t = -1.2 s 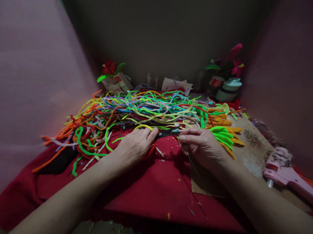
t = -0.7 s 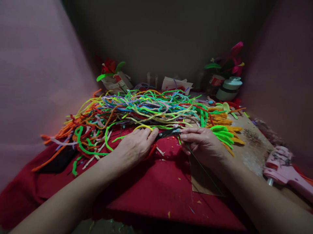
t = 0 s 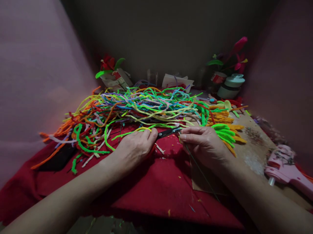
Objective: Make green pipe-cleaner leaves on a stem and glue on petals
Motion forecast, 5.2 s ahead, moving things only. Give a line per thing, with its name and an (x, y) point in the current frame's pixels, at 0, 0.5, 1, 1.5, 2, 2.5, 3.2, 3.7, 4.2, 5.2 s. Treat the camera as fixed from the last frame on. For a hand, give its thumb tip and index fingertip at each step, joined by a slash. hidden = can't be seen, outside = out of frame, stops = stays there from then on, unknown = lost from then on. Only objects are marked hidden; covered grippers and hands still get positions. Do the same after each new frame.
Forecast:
thin wire stem with pale pipe-cleaner tip: (193, 158) (194, 155) (194, 154) (194, 151) (191, 150) (194, 148) (197, 150) (199, 153) (198, 145) (215, 150)
left hand: (148, 142)/(155, 136) (149, 142)/(156, 135) (149, 139)/(156, 130) (149, 140)/(155, 134) (146, 143)/(153, 138) (149, 139)/(156, 130) (148, 141)/(155, 133) (148, 142)/(154, 137) (148, 138)/(156, 129) (149, 144)/(156, 136)
right hand: (180, 138)/(181, 134) (182, 135)/(182, 131) (181, 135)/(183, 130) (180, 137)/(182, 135) (180, 137)/(181, 135) (185, 133)/(183, 130) (183, 136)/(183, 134) (184, 137)/(185, 136) (187, 133)/(184, 130) (187, 136)/(186, 137)

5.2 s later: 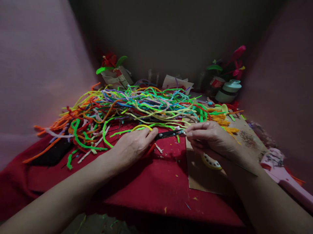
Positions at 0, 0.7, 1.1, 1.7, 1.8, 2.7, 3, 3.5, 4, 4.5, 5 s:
scissors with red and yellow handles: (159, 136) (164, 135) (163, 135) (163, 136) (163, 137) (161, 135) (161, 135) (161, 138) (162, 141) stops
thin wire stem with pale pipe-cleaner tip: (213, 150) (180, 147) (174, 149) (173, 152) (172, 154) (173, 154) (175, 155) (174, 154) (172, 156) (170, 160) (171, 160)
left hand: (149, 142)/(155, 135) (153, 144)/(162, 132) (153, 143)/(161, 132) (153, 145)/(160, 135) (152, 145)/(160, 134) (151, 143)/(159, 134) (149, 143)/(158, 133) (148, 146)/(158, 137) (147, 148)/(156, 144) (150, 149)/(154, 149) (149, 147)/(154, 144)
right hand: (186, 135)/(186, 136) (186, 127)/(189, 127) (184, 128)/(189, 129) (181, 132)/(186, 133) (181, 132)/(186, 134) (181, 132)/(185, 134) (180, 133)/(185, 134) (178, 134)/(183, 136) (178, 136)/(183, 137) (177, 137)/(183, 137) (176, 140)/(181, 140)

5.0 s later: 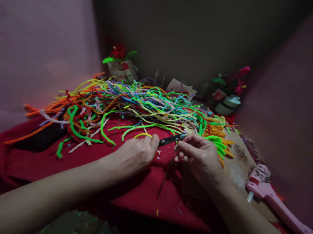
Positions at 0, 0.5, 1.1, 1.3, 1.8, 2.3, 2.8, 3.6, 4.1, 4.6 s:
scissors with red and yellow handles: (161, 142) (160, 143) (159, 144) (161, 145) (159, 136) (161, 139) (159, 141) (144, 135) (146, 129) (147, 128)
thin wire stem with pale pipe-cleaner tip: (171, 162) (171, 165) (171, 167) (173, 168) (175, 165) (185, 166) (187, 168) (181, 158) (184, 161) (186, 143)
left hand: (148, 147)/(153, 144) (146, 148)/(152, 148) (148, 149)/(150, 148) (151, 149)/(152, 150) (149, 141)/(154, 135) (153, 143)/(155, 139) (151, 144)/(154, 140) (137, 138)/(140, 136) (141, 132)/(146, 127) (189, 142)/(184, 138)
right hand: (179, 144)/(183, 145) (178, 143)/(183, 144) (175, 144)/(180, 144) (174, 145)/(179, 144) (179, 143)/(182, 142) (180, 145)/(180, 142) (179, 147)/(181, 145) (189, 135)/(189, 135) (187, 137)/(184, 133) (186, 136)/(188, 135)

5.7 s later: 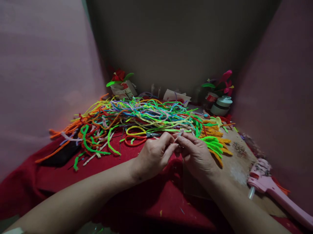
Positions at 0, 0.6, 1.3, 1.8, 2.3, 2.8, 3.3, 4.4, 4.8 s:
scissors with red and yellow handles: (144, 136) (144, 135) (153, 141) stops
thin wire stem with pale pipe-cleaner tip: (179, 140) (175, 161) (182, 163) (183, 166) (185, 167) (187, 164) (184, 165) (187, 164) (179, 157)
left hand: (176, 145)/(175, 148) (136, 134)/(138, 136) (144, 141)/(145, 143) (142, 141)/(143, 143) (141, 145)/(141, 145) (143, 149)/(143, 149) (143, 144)/(143, 145) (140, 148)/(142, 148) (142, 146)/(142, 145)
right hand: (178, 138)/(175, 137) (176, 139)/(173, 140) (175, 143)/(174, 145) (174, 146)/(169, 145) (172, 148)/(167, 146) (176, 146)/(170, 143) (175, 145)/(170, 145) (176, 145)/(171, 144) (176, 143)/(174, 142)

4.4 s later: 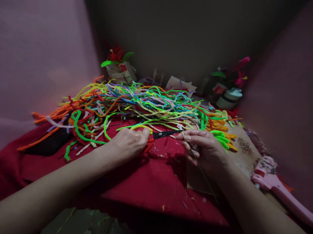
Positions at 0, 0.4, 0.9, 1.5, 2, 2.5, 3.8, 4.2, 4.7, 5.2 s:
scissors with red and yellow handles: (155, 136) (155, 134) (154, 134) (154, 131) (155, 132) (154, 133) (138, 134) stops
thin wire stem with pale pipe-cleaner tip: (197, 161) (187, 152) (185, 152) (186, 151) (187, 155) (191, 160) (184, 141) (173, 129) (175, 143) (175, 146)
left hand: (141, 139)/(142, 139) (143, 136)/(143, 136) (141, 136)/(142, 138) (143, 136)/(144, 134) (142, 135)/(142, 136) (142, 136)/(141, 137) (186, 135)/(186, 139) (182, 108)/(184, 109) (186, 126)/(181, 127) (185, 129)/(183, 138)
right hand: (184, 139)/(178, 137) (185, 136)/(181, 136) (180, 139)/(176, 139) (181, 135)/(181, 138) (181, 135)/(183, 139) (180, 139)/(184, 143) (185, 131)/(180, 136) (197, 128)/(195, 130) (276, 114)/(269, 113) (224, 127)/(215, 126)

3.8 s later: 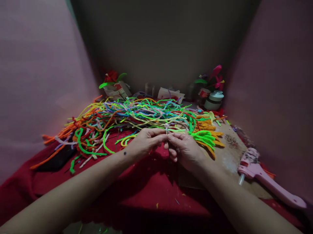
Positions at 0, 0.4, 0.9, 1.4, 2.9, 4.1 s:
thin wire stem with pale pipe-cleaner tip: (168, 143) (158, 134) (163, 146) (163, 149) (167, 141) (149, 135)
green pipe-cleaner leaf: hidden hidden hidden hidden (185, 134) (163, 111)
pink hot glue gun: (256, 171) (256, 171) (256, 171) (256, 171) (256, 171) (228, 119)
left hand: (168, 138)/(171, 141) (163, 116)/(164, 117) (170, 130)/(167, 132) (170, 133)/(169, 141) (181, 145)/(175, 148) (162, 123)/(158, 125)
right hand: (167, 134)/(165, 140) (174, 130)/(174, 132) (231, 111)/(227, 111) (206, 127)/(201, 127) (223, 148)/(219, 136) (221, 129)/(205, 121)

